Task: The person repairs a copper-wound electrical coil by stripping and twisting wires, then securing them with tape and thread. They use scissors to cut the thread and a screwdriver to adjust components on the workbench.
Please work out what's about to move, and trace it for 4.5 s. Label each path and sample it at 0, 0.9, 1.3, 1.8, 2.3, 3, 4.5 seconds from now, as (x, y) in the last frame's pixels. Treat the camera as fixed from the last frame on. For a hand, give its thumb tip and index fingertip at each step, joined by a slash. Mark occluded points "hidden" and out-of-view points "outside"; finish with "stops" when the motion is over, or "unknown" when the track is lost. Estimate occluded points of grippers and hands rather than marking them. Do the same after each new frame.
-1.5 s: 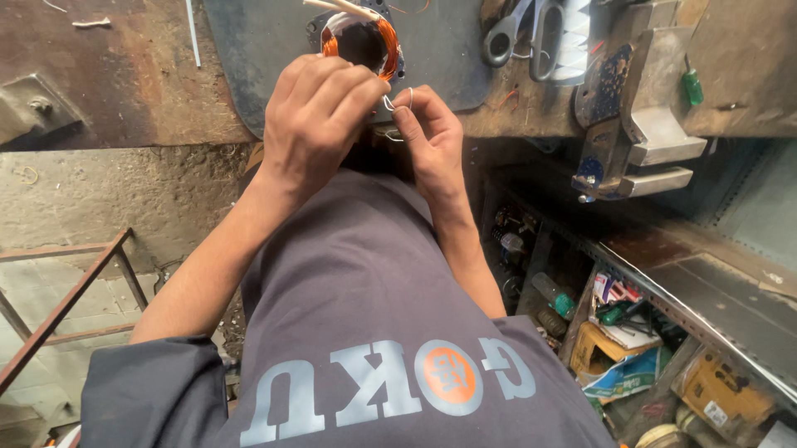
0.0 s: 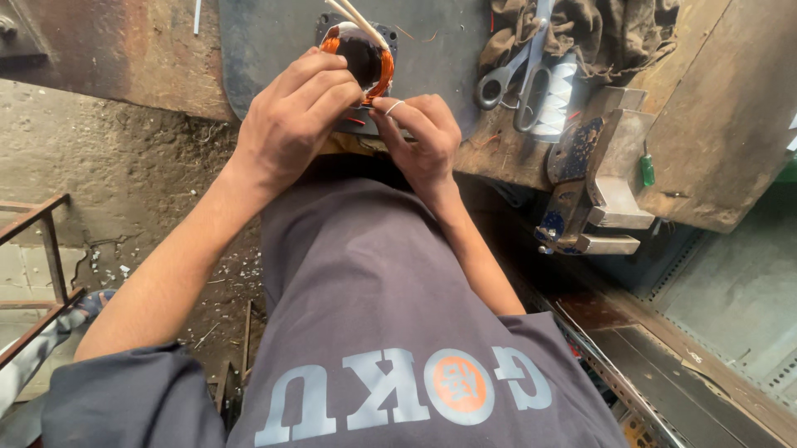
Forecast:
white binding thread: (394, 107) (401, 183) (505, 251) (522, 254) (554, 260) (430, 112) (396, 121)
left hand: (345, 102)/(353, 89) (361, 110)/(362, 92) (342, 110)/(350, 100) (327, 111)/(340, 108) (427, 209)/(426, 174) (352, 137)/(342, 151) (450, 248)/(445, 245)
right hand: (375, 111)/(380, 101) (454, 228)/(442, 224) (632, 365)/(636, 362) unknown

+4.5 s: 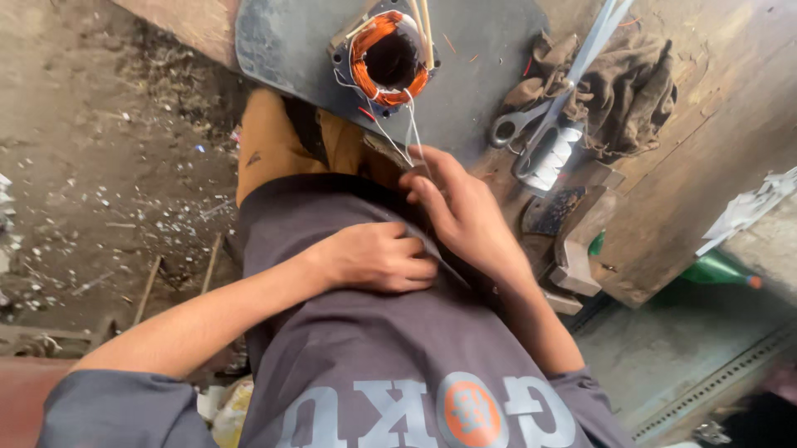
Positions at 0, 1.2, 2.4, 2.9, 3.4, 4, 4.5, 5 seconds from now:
copper-wound stator coil: (386, 60) (384, 55) (387, 58) (389, 53) (387, 50) (387, 44) (373, 42) (373, 44)
white binding thread: (408, 134) (400, 142) (405, 114) (407, 89) (416, 86) (417, 105) (404, 78) (402, 79)
left hand: (417, 274)/(413, 270) (369, 97)/(371, 91) (359, 95)/(381, 94) (367, 113)/(379, 87) (367, 93)/(397, 87) (384, 93)/(397, 78) (346, 98)/(369, 88) (382, 105)/(384, 91)
right hand: (420, 177)/(414, 149) (384, 99)/(391, 82) (446, 109)/(421, 122) (393, 97)/(398, 76) (396, 92)/(398, 68) (486, 70)/(460, 42) (385, 92)/(396, 79) (392, 95)/(398, 76)

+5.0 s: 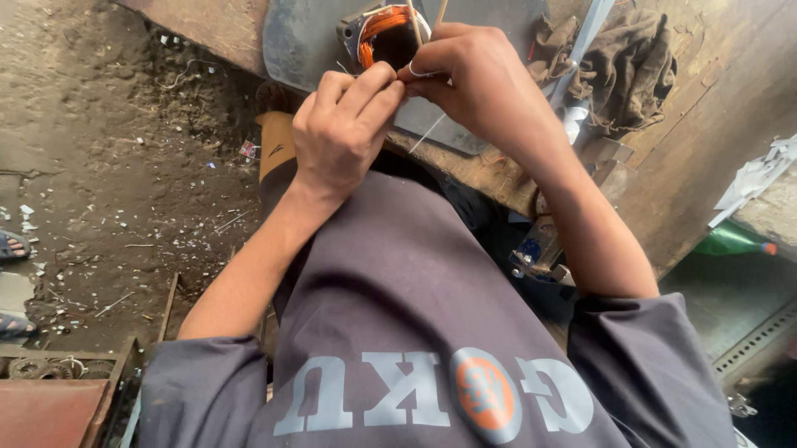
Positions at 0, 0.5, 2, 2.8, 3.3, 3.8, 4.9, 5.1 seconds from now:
copper-wound stator coil: (386, 40) (388, 37) (389, 47) (387, 50) (391, 35) (383, 20) (394, 69) (393, 65)
white binding thread: (415, 71) (418, 81) (393, 87) (387, 96) (414, 75) (394, 48) (395, 82) (446, 172)
left hand: (397, 97)/(399, 82) (384, 101)/(397, 77) (376, 87)/(392, 72) (366, 89)/(383, 78) (385, 91)/(388, 75) (353, 47)/(364, 42) (379, 69)/(373, 71) (363, 69)/(365, 72)
right hand: (406, 87)/(410, 68) (407, 80)/(407, 80) (390, 90)/(398, 101) (394, 96)/(410, 119) (401, 80)/(405, 57) (372, 57)/(383, 44) (417, 116)/(415, 102) (515, 278)/(513, 273)

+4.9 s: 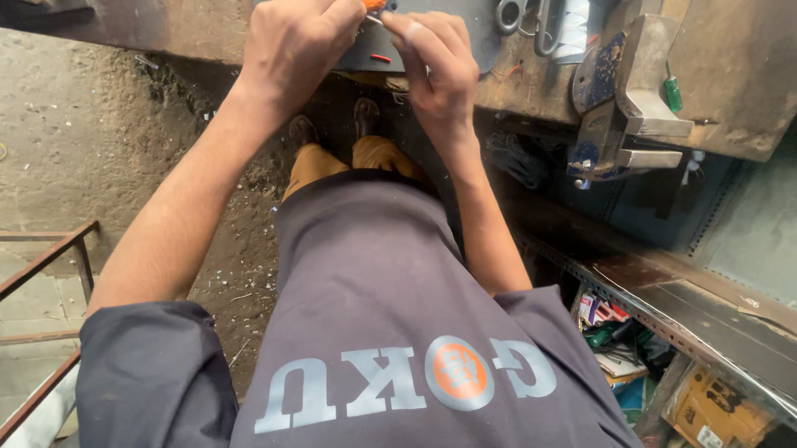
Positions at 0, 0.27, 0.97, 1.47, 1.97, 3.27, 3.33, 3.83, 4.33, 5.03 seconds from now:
copper-wound stator coil: (370, 6) (369, 6) (372, 15) outside outside outside outside outside outside (369, 0)
white binding thread: (376, 20) (466, 103) (576, 176) outside outside outside outside outside outside (387, 32)
left hand: (357, 14)/(352, 17) (345, 23)/(346, 22) (345, 29)/(348, 27) (345, 42)/(352, 17) (351, 37)/(355, 15) (352, 40)/(347, 29) (352, 39)/(349, 27) (351, 34)/(346, 24) (357, 15)/(362, 2) (345, 36)/(353, 18)
right hand: (405, 40)/(397, 25) (575, 180)/(571, 176) (777, 335)/(786, 329) (558, 16)/outside (412, 12)/outside (360, 109)/(361, 110) (345, 117)/(350, 115) (415, 108)/(416, 126) (471, 90)/(472, 74) (382, 35)/(382, 7)

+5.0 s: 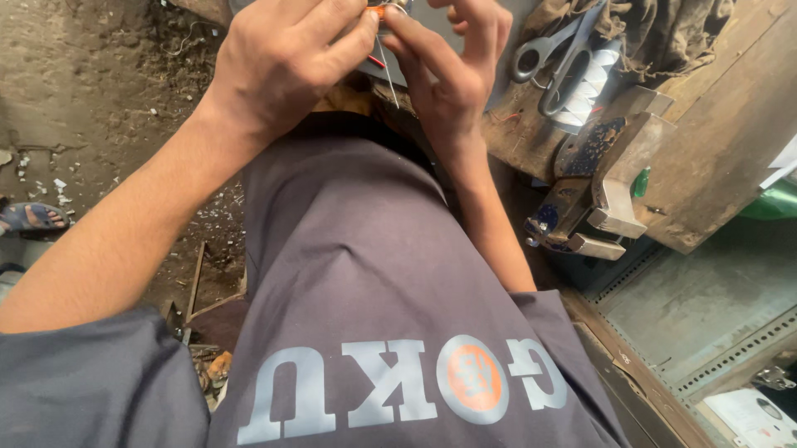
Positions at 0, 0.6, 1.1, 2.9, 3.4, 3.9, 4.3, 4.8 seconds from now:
copper-wound stator coil: (380, 7) (389, 16) (394, 20) outside outside (395, 9) outside outside
white binding thread: (387, 65) (390, 68) (410, 56) outside (387, 71) (406, 31) (414, 41) (408, 46)
left hand: (341, 37)/(356, 21) (341, 24)/(354, 20) (341, 18)/(371, 15) (361, 24)/(359, 2) unknown
right hand: (386, 40)/(394, 16) (410, 61)/(416, 13) (434, 83)/(399, 94) (384, 7)/outside outside (387, 11)/outside (472, 28)/(438, 13) (441, 74)/(414, 65)

